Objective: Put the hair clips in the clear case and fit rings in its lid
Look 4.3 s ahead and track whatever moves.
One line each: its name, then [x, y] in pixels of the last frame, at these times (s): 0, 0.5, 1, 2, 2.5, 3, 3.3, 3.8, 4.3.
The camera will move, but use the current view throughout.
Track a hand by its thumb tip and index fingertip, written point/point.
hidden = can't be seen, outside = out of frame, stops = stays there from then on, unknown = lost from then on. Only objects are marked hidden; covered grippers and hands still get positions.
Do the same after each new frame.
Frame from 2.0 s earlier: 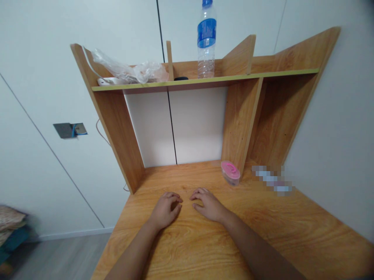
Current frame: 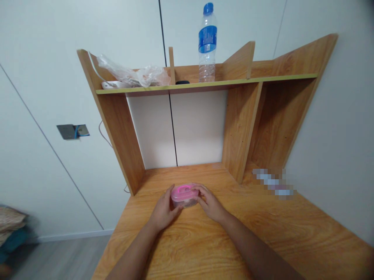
left hand: [182, 206]/[175, 185] [188, 213]/[182, 188] [189, 214]/[183, 197] [188, 212]/[184, 193] [184, 213]/[179, 189] [186, 214]/[180, 189] [186, 212]/[179, 189] [184, 210]/[178, 187] [180, 203]/[178, 187]
right hand: [195, 196]/[190, 191] [191, 204]/[188, 189] stops

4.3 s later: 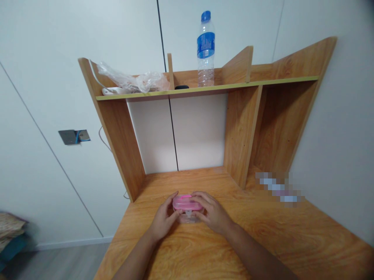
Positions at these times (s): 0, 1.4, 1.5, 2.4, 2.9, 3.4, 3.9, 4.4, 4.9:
pink oval tray: [188, 204] [189, 203] [188, 203] [188, 202] [189, 202] [185, 202] [149, 196] [144, 199] [145, 200]
small dark ring: hidden [191, 199] [191, 199] [191, 199] [192, 198] [189, 198] [154, 196] [148, 201] [148, 202]
left hand: [181, 210]/[178, 193] [183, 214]/[170, 186] [183, 214]/[173, 187] [183, 212]/[180, 197] [183, 212]/[180, 197] [178, 210]/[177, 196] [140, 190]/[149, 186] [134, 192]/[146, 189] [139, 192]/[145, 190]
right hand: [193, 213]/[189, 201] [193, 210]/[194, 188] [192, 214]/[193, 190] [194, 211]/[193, 194] [195, 209]/[195, 194] [191, 214]/[193, 196] [193, 209]/[194, 190] [194, 207]/[193, 191] [196, 205]/[193, 191]

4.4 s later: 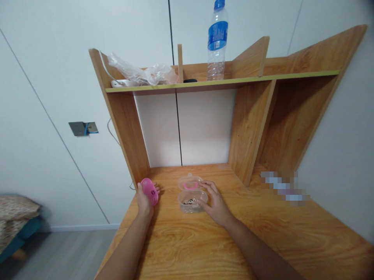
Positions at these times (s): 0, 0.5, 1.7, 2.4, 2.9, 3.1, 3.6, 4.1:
left hand: [141, 183]/[151, 181] [145, 184]/[150, 182] [155, 183]/[156, 181] [156, 183]/[145, 183] [153, 190]/[147, 184] [160, 187]/[159, 183] [177, 197]/[181, 191] [179, 200]/[180, 191]

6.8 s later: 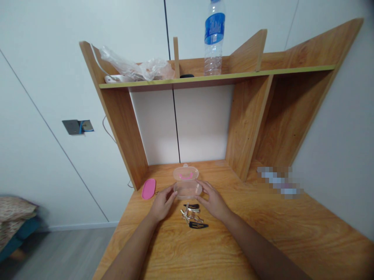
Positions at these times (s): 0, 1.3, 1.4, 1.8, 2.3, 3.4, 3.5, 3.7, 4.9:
gold hair clip: hidden hidden hidden hidden [186, 211] [186, 209] [186, 210] [185, 208] [179, 200]
gold hair clip: hidden hidden hidden hidden hidden [191, 212] [191, 208] [193, 208] [199, 200]
left hand: [177, 192]/[180, 184] [177, 195]/[176, 181] [177, 196]/[176, 181] [176, 195]/[173, 179] [184, 210]/[179, 208] [186, 219]/[183, 217] [185, 215]/[184, 216] [185, 211]/[184, 210] [181, 197]/[182, 193]
right hand: [196, 196]/[195, 180] [199, 194]/[196, 180] [199, 194]/[196, 180] [200, 193]/[196, 184] [196, 211]/[198, 211] [194, 209]/[194, 211] [194, 206]/[194, 209] [196, 200]/[196, 205] [193, 205]/[197, 202]

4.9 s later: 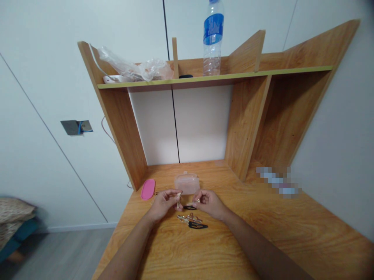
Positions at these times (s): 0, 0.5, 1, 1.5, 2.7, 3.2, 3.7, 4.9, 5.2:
gold hair clip: [178, 200] [179, 195] [182, 198] [183, 200] [186, 203] [187, 203] [188, 202] [190, 197] [189, 201]
gold hair clip: [198, 201] [194, 199] [191, 198] [192, 200] [191, 202] [191, 202] [191, 201] [192, 200] [191, 203]
left hand: [180, 197]/[181, 194] [182, 201]/[182, 187] [184, 211]/[184, 190] [186, 213]/[185, 192] [188, 205]/[188, 204] [188, 205]/[188, 205] [189, 205]/[189, 205] [190, 212]/[189, 208] [189, 211]/[191, 207]
right hand: [192, 205]/[197, 203] [193, 201]/[190, 193] [192, 203]/[191, 195] [192, 206]/[191, 193] [189, 204]/[190, 200] stops

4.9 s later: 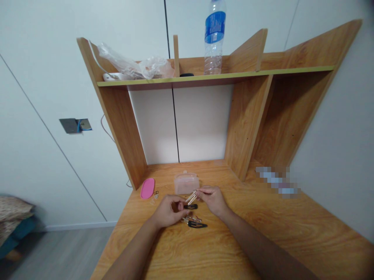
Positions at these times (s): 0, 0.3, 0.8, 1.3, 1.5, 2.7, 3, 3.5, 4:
gold hair clip: [190, 197] [189, 200] [188, 200] [187, 200] [189, 202] [191, 200] [190, 201] [191, 207] [171, 183]
gold hair clip: [192, 199] [191, 202] [190, 203] [189, 200] [191, 202] [193, 200] [193, 200] [193, 207] [174, 182]
left hand: [190, 211]/[188, 208] [189, 210]/[191, 207] [189, 207]/[192, 207] [185, 202]/[190, 202] [184, 203]/[190, 201] [182, 200]/[192, 191] [184, 201]/[189, 188] [188, 202]/[187, 204] [168, 184]/[169, 184]

